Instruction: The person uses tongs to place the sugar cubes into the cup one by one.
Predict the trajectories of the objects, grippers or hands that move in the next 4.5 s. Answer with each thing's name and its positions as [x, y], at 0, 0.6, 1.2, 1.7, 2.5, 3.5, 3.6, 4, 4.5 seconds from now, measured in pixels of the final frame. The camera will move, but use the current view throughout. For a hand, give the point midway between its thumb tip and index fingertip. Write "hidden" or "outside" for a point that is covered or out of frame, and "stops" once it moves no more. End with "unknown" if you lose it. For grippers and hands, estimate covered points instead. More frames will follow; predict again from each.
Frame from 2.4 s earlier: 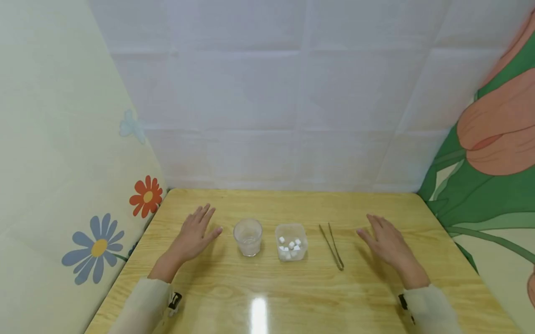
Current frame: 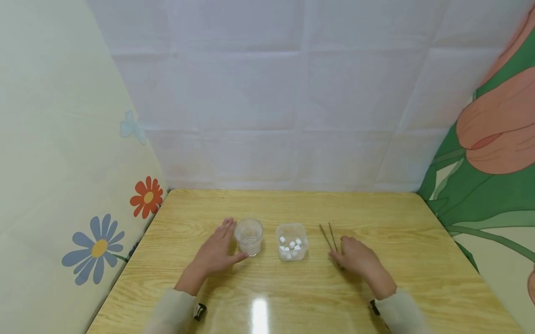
metal tongs: [333, 244] [332, 243] [331, 241] [332, 227] [332, 225] [319, 230] [317, 232] [310, 235] [303, 237]
right hand: [340, 252] [336, 259] [338, 255] [340, 237] [339, 231] [325, 237] [323, 238] [316, 242] [310, 245]

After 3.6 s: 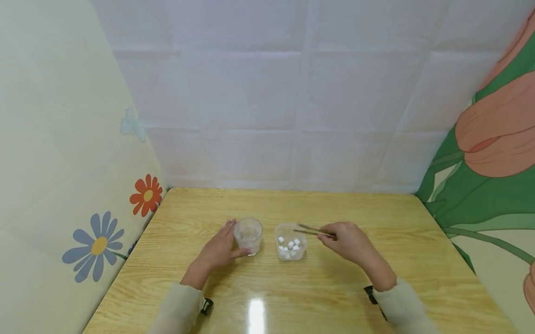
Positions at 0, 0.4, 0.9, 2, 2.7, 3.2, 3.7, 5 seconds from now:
metal tongs: [316, 232] [309, 235] [302, 237] [297, 239] [296, 239] [297, 240] [299, 237] [287, 226]
white sugar cube: [281, 239] [281, 239] [281, 239] [281, 239] [281, 240] [282, 238] [285, 235] [270, 224]
right hand: [322, 238] [315, 242] [309, 245] [302, 246] [300, 248] [300, 247] [303, 243] [291, 234]

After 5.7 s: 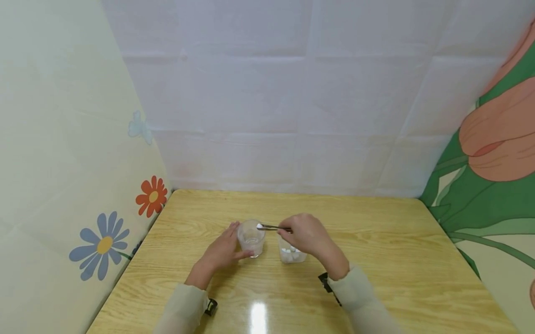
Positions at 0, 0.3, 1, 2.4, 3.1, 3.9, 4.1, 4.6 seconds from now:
metal tongs: [276, 228] [272, 229] [265, 233] [258, 238] [256, 238] [263, 232] [267, 229] [284, 227]
white sugar cube: [259, 225] [256, 227] [250, 233] [246, 240] stops
right hand: [280, 235] [276, 236] [267, 239] [263, 244] [264, 246] [266, 237] [271, 235] [288, 233]

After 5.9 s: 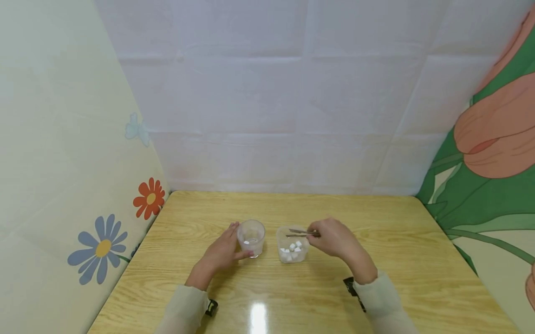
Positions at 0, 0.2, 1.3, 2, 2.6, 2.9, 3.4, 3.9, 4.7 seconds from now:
white sugar cube: [293, 246] [293, 246] [293, 246] [292, 245] [293, 243] [293, 241] [293, 238] [292, 235] [286, 229]
right hand: [310, 240] [311, 242] [311, 250] [311, 251] [312, 249] [311, 247] [312, 245] [312, 241] [308, 235]

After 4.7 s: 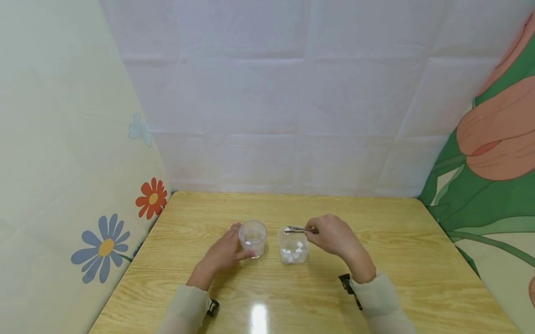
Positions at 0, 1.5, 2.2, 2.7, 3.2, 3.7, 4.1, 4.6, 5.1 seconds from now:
metal tongs: [302, 230] [285, 225] [274, 227] [268, 229] [263, 233] [261, 233] [260, 234] stops
white sugar cube: [288, 229] [270, 224] [259, 226] [254, 230] [249, 233] [248, 234] [247, 235] stops
right hand: [309, 236] [290, 232] [279, 234] [273, 235] [268, 238] [266, 239] [265, 239] [264, 241] [264, 244]

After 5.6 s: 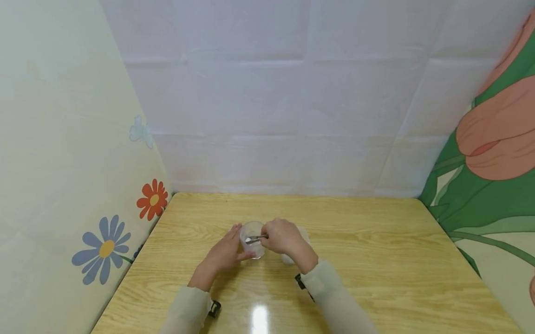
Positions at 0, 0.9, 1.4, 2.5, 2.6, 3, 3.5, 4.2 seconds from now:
metal tongs: [258, 238] [268, 228] [287, 223] [307, 233] [306, 234] [307, 239] stops
right hand: [265, 245] [272, 233] [291, 228] [312, 239] [312, 241] [311, 246] [316, 250] [316, 250]

